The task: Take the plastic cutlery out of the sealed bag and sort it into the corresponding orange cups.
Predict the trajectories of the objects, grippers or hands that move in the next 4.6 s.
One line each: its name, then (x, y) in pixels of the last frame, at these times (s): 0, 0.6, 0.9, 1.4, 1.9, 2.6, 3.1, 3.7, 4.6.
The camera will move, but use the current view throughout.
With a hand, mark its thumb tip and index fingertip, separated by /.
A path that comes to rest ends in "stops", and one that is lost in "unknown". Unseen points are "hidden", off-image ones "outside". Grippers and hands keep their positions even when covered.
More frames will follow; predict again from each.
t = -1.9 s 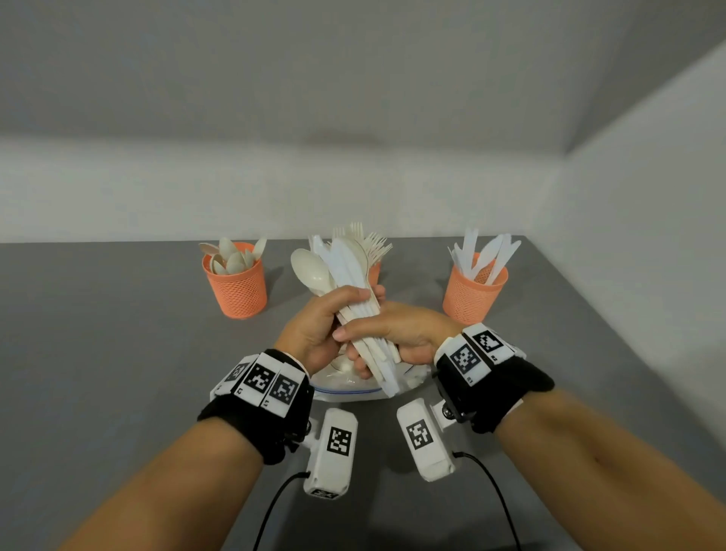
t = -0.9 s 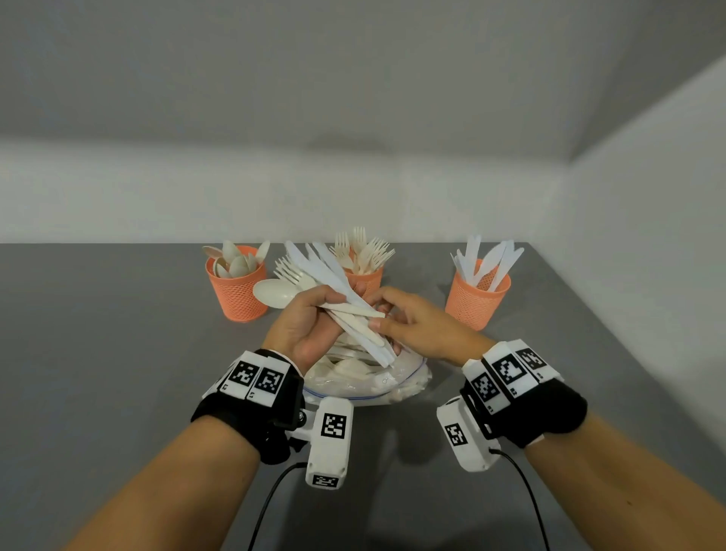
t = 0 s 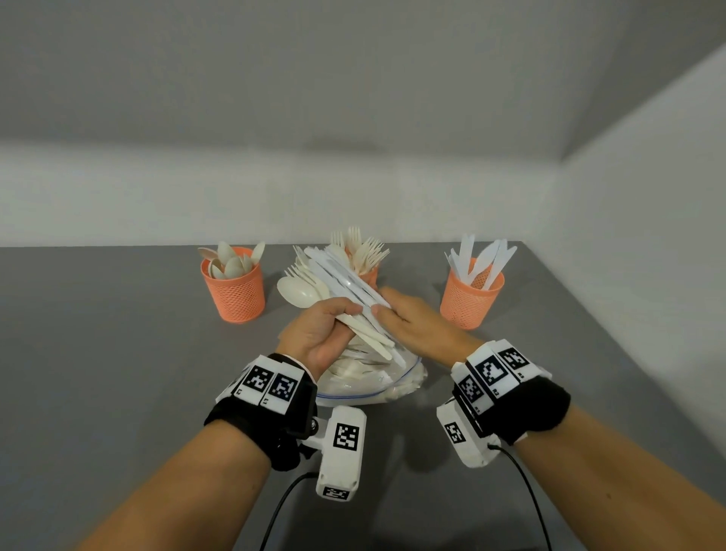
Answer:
bunch of mixed plastic cutlery: (338, 299) (342, 302) (352, 298) (357, 292) (347, 285) (326, 286) (311, 282) (357, 294) (352, 292)
bunch of white plastic knives: hidden (393, 289) (463, 221) (469, 262) hidden hidden hidden hidden hidden
few white plastic knives: hidden hidden hidden hidden hidden (382, 304) (428, 340) (511, 213) hidden
left hand: (365, 309)/(377, 276) (372, 299)/(381, 279) (376, 296)/(380, 276) (379, 288)/(385, 270) (361, 267)/(367, 255) (327, 255)/(330, 260) (321, 259)/(322, 257) (376, 277)/(384, 273) (369, 282)/(385, 278)
right hand: (370, 304)/(362, 293) (387, 293)/(375, 290) (457, 241)/(452, 239) (471, 247)/(485, 234) (390, 307)/(371, 307) (403, 328)/(402, 336) (436, 354)/(430, 358) (494, 226)/(494, 223) (359, 293)/(363, 284)

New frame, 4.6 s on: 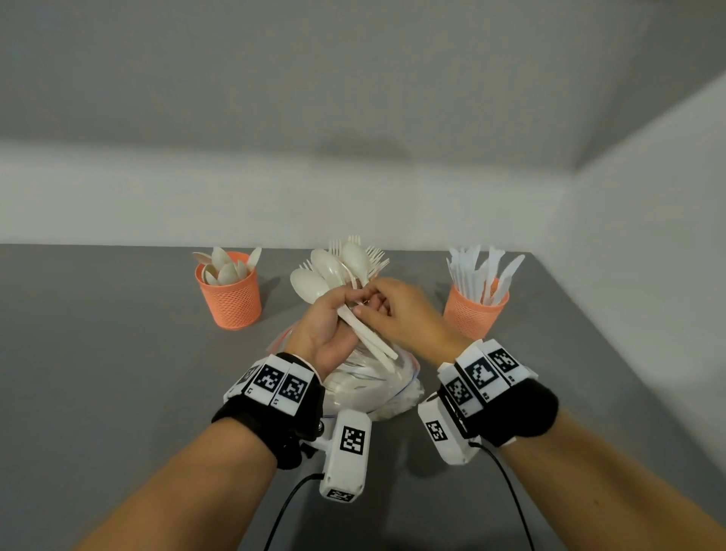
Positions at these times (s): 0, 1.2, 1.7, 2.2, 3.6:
bunch of mixed plastic cutlery: (345, 304) (320, 304) (316, 301) (285, 292) (302, 265)
bunch of plastic forks: hidden (350, 278) (360, 275) (362, 221) hidden
left hand: (364, 294)/(380, 292) (341, 290)/(355, 280) (333, 281)/(346, 283) (293, 262)/(295, 272) (324, 278)/(321, 261)
right hand: (352, 306)/(358, 297) (327, 308)/(334, 279) (346, 267)/(337, 269) (349, 216)/(347, 207) (300, 233)/(299, 240)

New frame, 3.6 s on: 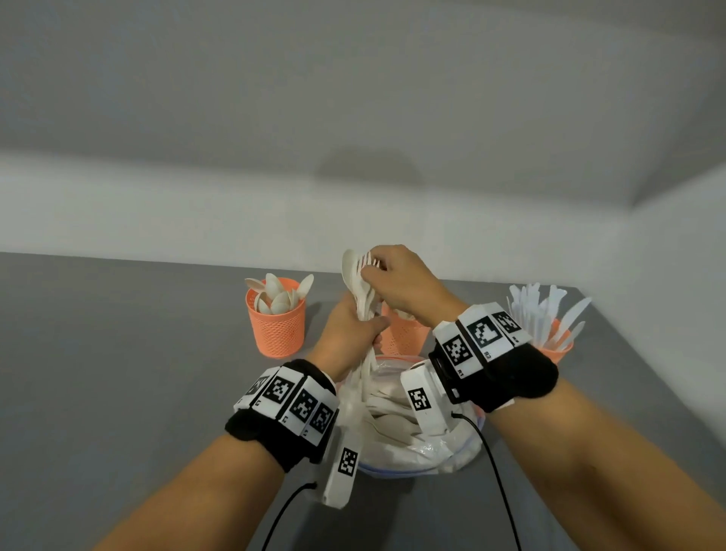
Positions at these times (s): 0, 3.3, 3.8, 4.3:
clear zip bag: (404, 429) (404, 429) (404, 429) (396, 414)
bunch of mixed plastic cutlery: (363, 301) (285, 282) hidden hidden
left hand: (386, 316)/(382, 298) (287, 253)/(241, 219) (315, 241)/(313, 238) (354, 428)/(358, 377)

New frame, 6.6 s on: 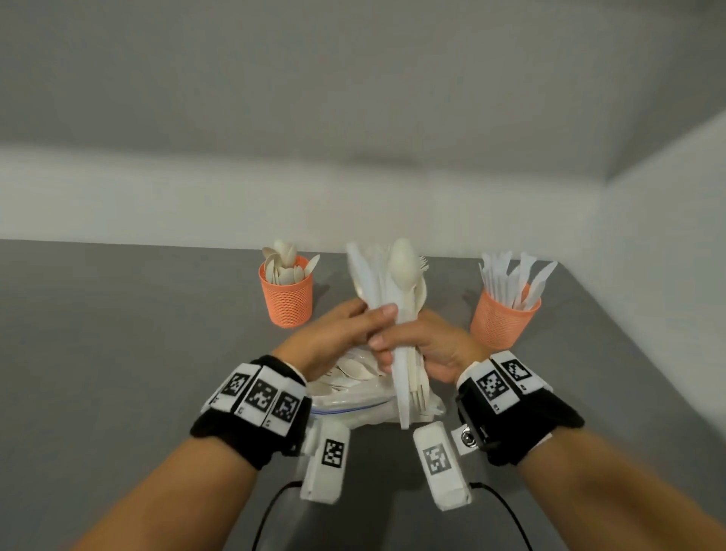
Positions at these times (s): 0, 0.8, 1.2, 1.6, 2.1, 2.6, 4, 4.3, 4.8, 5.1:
bunch of mixed plastic cutlery: (396, 320) (358, 302) (361, 308) (368, 317) (377, 302) (396, 300) (374, 284) (369, 285) (365, 288) (349, 285)
bunch of white plastic knives: hidden (367, 291) (377, 291) (393, 299) (456, 306) (552, 236) hidden hidden hidden hidden
left hand: (409, 308)/(409, 327) (380, 287)/(392, 281) (382, 293)/(390, 278) (383, 296)/(393, 297) (398, 289)/(404, 283) (416, 291)/(424, 280) (395, 268)/(406, 262) (392, 271)/(403, 261) (384, 289)/(381, 269) (364, 271)/(362, 267)
right hand: (368, 343)/(361, 332) (373, 308)/(372, 289) (373, 310)/(369, 290) (388, 298)/(374, 299) (445, 279)/(435, 283) (539, 238)/(532, 234) (389, 298)/(392, 275) (401, 287)/(395, 303) (399, 294)/(394, 289) (391, 330)/(389, 305)

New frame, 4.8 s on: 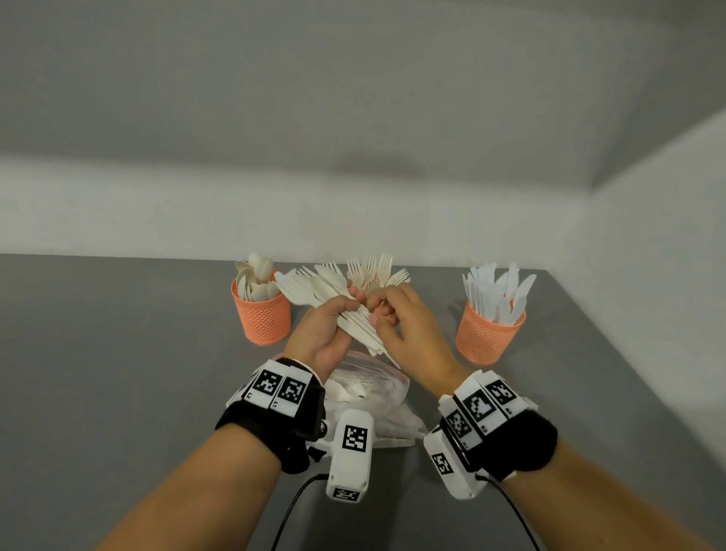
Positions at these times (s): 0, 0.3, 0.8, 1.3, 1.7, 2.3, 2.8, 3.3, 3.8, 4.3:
bunch of mixed plastic cutlery: (338, 307) (321, 304) (306, 303) (312, 307) (347, 300) (364, 288) (374, 286) (394, 289) (398, 304) (395, 305)
white plastic knife: hidden hidden (361, 331) (419, 313) (344, 290) (360, 248) (546, 200) (525, 282) (537, 291) hidden
left hand: (359, 306)/(356, 286) (338, 288)/(335, 284) (320, 284)/(315, 286) (329, 281)/(328, 293) (368, 308)/(372, 297) (391, 297)/(376, 281) (396, 296)/(376, 277) (415, 279)/(407, 290) (411, 283)/(413, 278) (411, 288)/(417, 285)
right hand: (374, 313)/(369, 307) (365, 352)/(363, 324) (402, 348)/(389, 329) (431, 340)/(428, 347) (343, 305)/(338, 302) (363, 265)/(367, 285) (514, 221)/(507, 229) (514, 298)/(515, 300) (540, 268)/(535, 268) (514, 262)/(541, 237)

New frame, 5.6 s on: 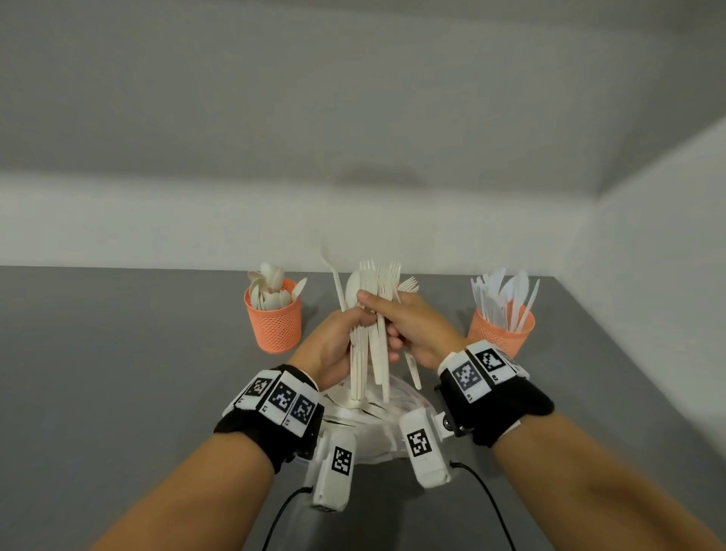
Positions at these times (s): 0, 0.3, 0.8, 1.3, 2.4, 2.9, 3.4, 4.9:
clear zip bag: (378, 423) (378, 423) (378, 423) (378, 423) (378, 423) (378, 423) (359, 416) (344, 417)
bunch of mixed plastic cutlery: (360, 327) (350, 325) (352, 279) (301, 285) (242, 235) hidden hidden hidden
bunch of plastic forks: (382, 318) (378, 316) (365, 268) (451, 219) (381, 286) stops
left hand: (377, 317)/(399, 328) (369, 315)/(396, 324) (368, 311)/(368, 311) (322, 268)/(312, 287) (259, 220)/(244, 208) (301, 273)/(298, 259) (328, 408)/(326, 414) (306, 370)/(317, 373)
right hand: (358, 291)/(364, 310) (374, 276)/(360, 302) (332, 272)/(347, 276) (442, 212)/(441, 210) unknown

